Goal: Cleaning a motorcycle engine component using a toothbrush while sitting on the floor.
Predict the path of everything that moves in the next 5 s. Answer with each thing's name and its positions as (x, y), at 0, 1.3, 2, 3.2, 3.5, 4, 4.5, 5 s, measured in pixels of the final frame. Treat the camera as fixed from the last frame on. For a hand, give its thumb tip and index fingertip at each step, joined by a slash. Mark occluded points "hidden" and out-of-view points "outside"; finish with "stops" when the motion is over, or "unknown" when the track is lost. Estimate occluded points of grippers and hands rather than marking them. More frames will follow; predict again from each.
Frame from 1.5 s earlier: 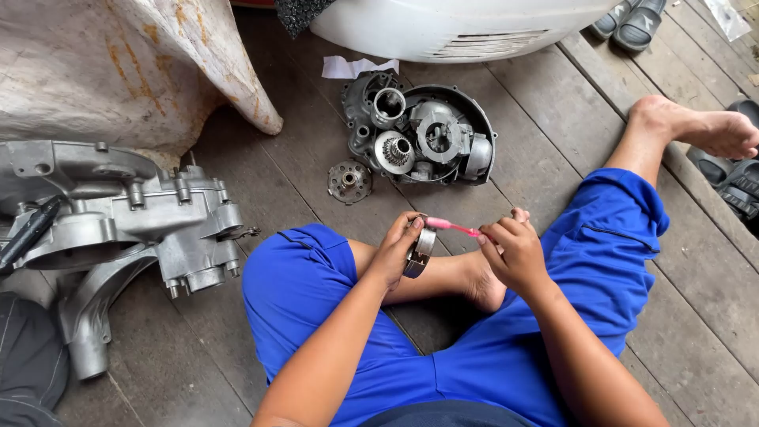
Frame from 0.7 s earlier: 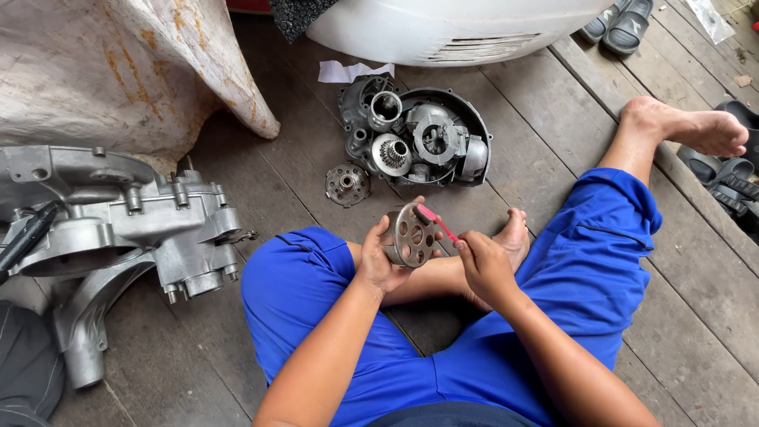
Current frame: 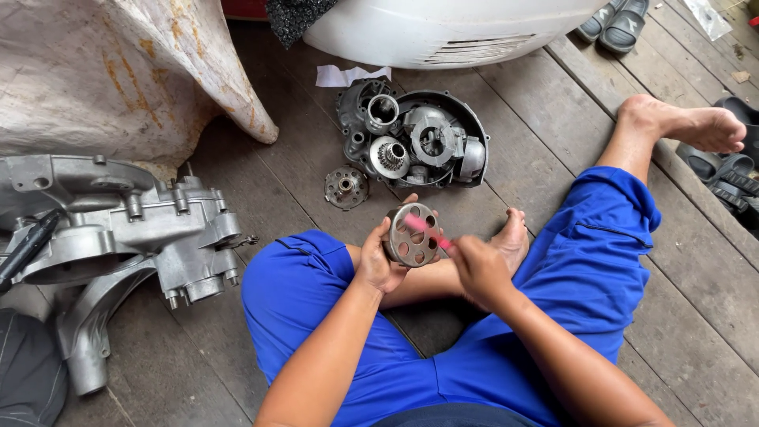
round perforated metal clutch basket: (412, 235) (411, 238) (395, 229) (391, 223) (401, 232) (404, 230) stops
pink toothbrush: (441, 241) (434, 251) (444, 247) (425, 268) (440, 237) (435, 236) (430, 238) (423, 253)
left hand: (390, 218)/(415, 196) (390, 220)/(416, 202) (365, 217)/(395, 192) (365, 211)/(385, 188) (372, 218)/(398, 195) (374, 217)/(399, 193) (384, 218)/(405, 196) (385, 216)/(406, 194)
right hand: (450, 250)/(451, 249) (442, 260)/(443, 256) (453, 259)/(456, 257) (434, 279)/(439, 279) (446, 249)/(450, 249) (442, 249)/(444, 248) (435, 250)/(438, 250) (430, 264)/(434, 263)

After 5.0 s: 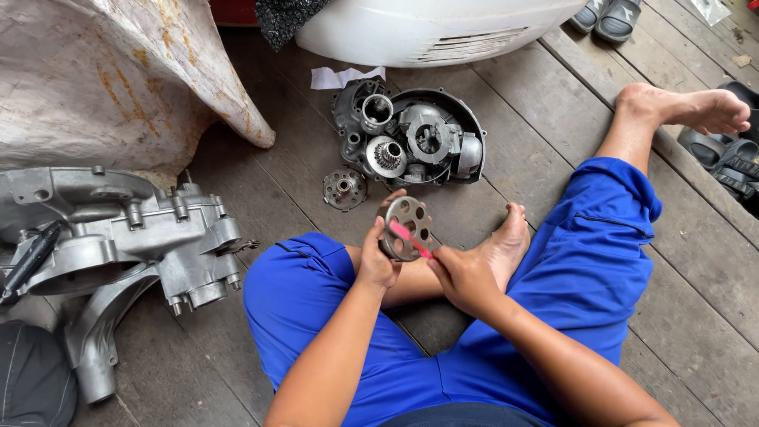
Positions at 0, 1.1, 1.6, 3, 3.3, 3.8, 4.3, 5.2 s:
pink toothbrush: (422, 250) (435, 232) (428, 256) (428, 267) (432, 261) (426, 269) (436, 253) (430, 270)
left hand: (381, 215)/(401, 193) (379, 212)/(403, 192) (358, 210)/(390, 190) (361, 212)/(395, 190) (363, 210)/(395, 191) (365, 209)/(399, 192) (373, 197)/(397, 198) (373, 199)/(396, 197)
right hand: (429, 261)/(433, 261) (442, 246)/(446, 245) (437, 268)/(444, 268) (439, 274)/(445, 274) (440, 269)/(446, 268) (438, 277)/(445, 277) (444, 265)/(453, 267) (438, 278)/(446, 277)

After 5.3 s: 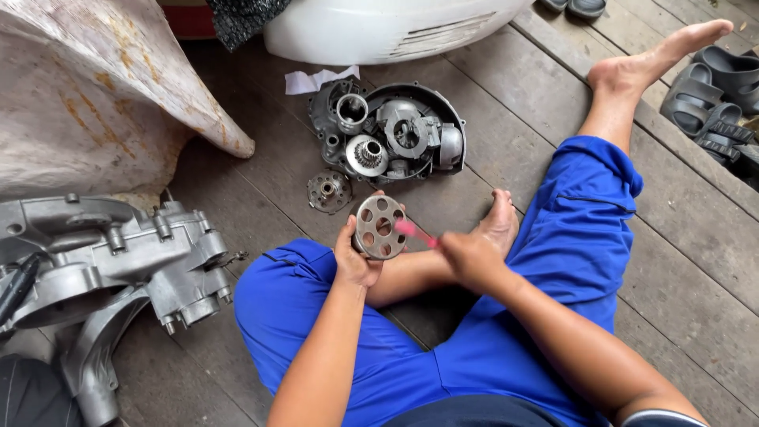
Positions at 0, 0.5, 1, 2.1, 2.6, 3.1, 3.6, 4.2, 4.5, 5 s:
round perforated metal clutch basket: (381, 227) (381, 226) (390, 233) (391, 228) (393, 230) (399, 232) (398, 232) (393, 231) (387, 230) (393, 236)
pink toothbrush: (431, 241) (421, 247) (428, 239) (441, 223) (444, 221) (440, 223) (437, 226) (435, 230) (437, 222) (436, 236)
left hand: (354, 204)/(377, 196) (357, 212)/(376, 190) (393, 230)/(392, 197) (394, 224)/(388, 193) (390, 224)/(385, 195) (393, 219)/(398, 200) (390, 218)/(395, 202) (383, 218)/(387, 201) (375, 217)/(380, 202) (388, 221)/(390, 202)
right hand: (439, 253)/(447, 252) (434, 257)/(438, 254) (437, 243)/(443, 239) (455, 225)/(461, 220) (457, 220)/(464, 218) (445, 220)/(454, 218) (439, 226)/(447, 220) (440, 228)/(446, 223) (445, 224)/(451, 219) (443, 231)/(447, 231)

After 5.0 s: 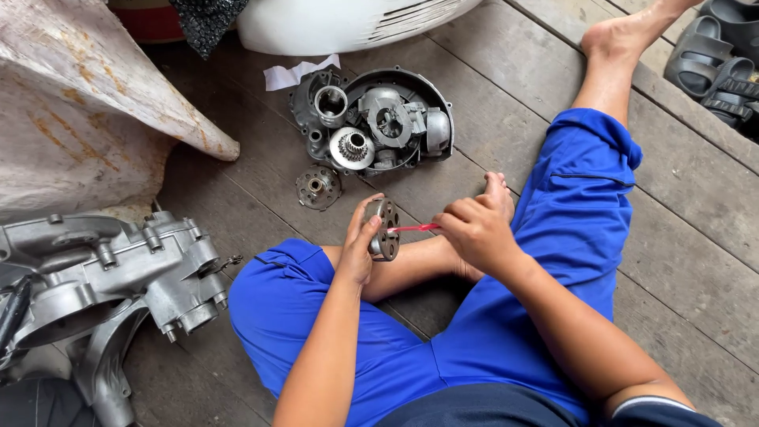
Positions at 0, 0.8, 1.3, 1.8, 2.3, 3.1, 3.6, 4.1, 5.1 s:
pink toothbrush: (425, 228) (430, 224) (425, 225) (423, 225) (424, 225) (425, 220) (432, 214) stops
right hand: (430, 223)/(436, 222) (438, 221)/(444, 219) (433, 218)/(438, 220) (428, 219)/(435, 220) (430, 219)/(436, 219) (432, 216)/(438, 212) (443, 211)/(450, 206) (431, 213)/(439, 208) (432, 207)/(440, 204)

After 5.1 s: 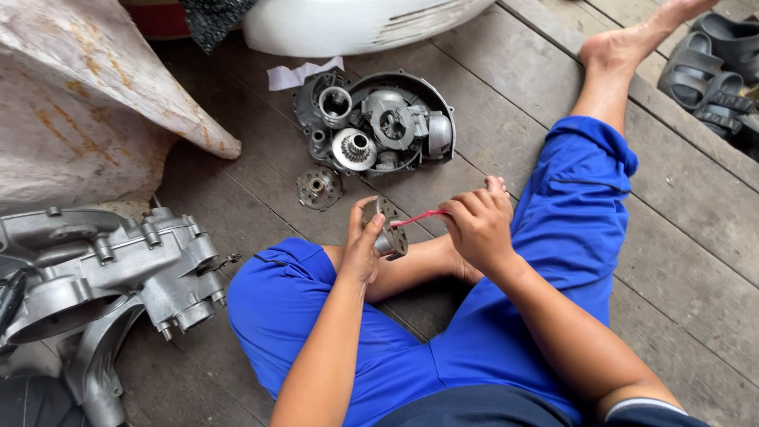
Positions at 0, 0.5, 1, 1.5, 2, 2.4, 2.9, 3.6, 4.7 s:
round perforated metal clutch basket: (385, 229) (379, 229) (385, 221) (401, 227) (471, 192) (476, 178) (481, 175) (489, 171) (487, 170)
pink toothbrush: (429, 213) (437, 212) (417, 237) (436, 211) (496, 186) (509, 176) (510, 183) (518, 179) (518, 178)
left hand: (381, 212)/(376, 198) (377, 219)/(370, 200) (360, 202)/(374, 192) (371, 215)/(385, 215) (312, 232)/(371, 199) (266, 341)/(233, 321) (243, 401)/(311, 311) (505, 334)/(523, 340) (516, 227)/(523, 231)
right hand: (435, 210)/(442, 206) (449, 208)/(455, 206) (427, 243)/(422, 239) (423, 235)/(420, 229) (479, 204)/(477, 198) (491, 196)/(480, 185) (494, 196)/(485, 184) (497, 185)/(499, 185) (495, 185)/(497, 184)

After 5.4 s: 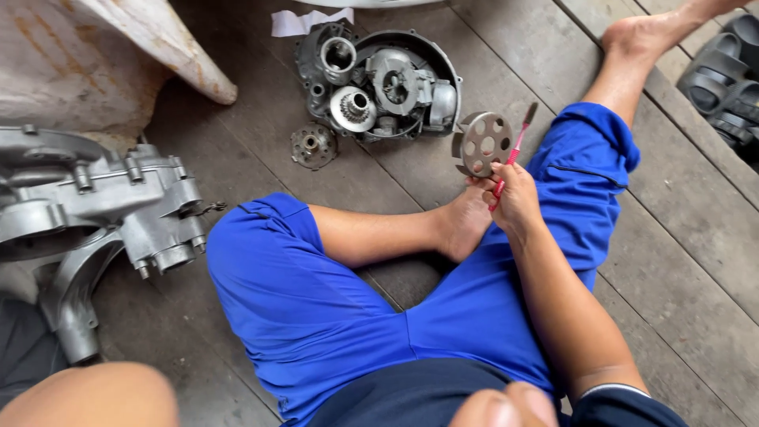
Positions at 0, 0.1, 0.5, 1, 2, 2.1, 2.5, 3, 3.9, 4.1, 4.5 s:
round perforated metal clutch basket: (483, 144) (482, 145) (478, 146) (468, 164) (357, 170) (353, 169) (354, 170) (350, 172) (340, 168) stops
pink toothbrush: (512, 157) (511, 157) (507, 158) (504, 163) (420, 178) (405, 207) (417, 183) (406, 198) (401, 197) (410, 187) (389, 213)
left hand: (510, 209)/(507, 208) (505, 211)/(508, 211) (497, 205)/(497, 206) (416, 266)/(425, 233) (318, 159)/(352, 136) (317, 159)/(352, 135) (316, 160)/(353, 135) (307, 162)/(354, 133) (305, 165)/(325, 135) (307, 157)/(327, 136) (308, 148)/(331, 140)
right hand: (488, 160)/(492, 160) (488, 160)/(492, 160) (486, 163)/(489, 162) (482, 182)/(478, 171) (422, 195)/(419, 182) (416, 211)/(414, 200) (423, 209)/(415, 199) (415, 208)/(410, 199) (410, 209)/(407, 200) (413, 206)/(407, 198) (400, 214)/(395, 207)

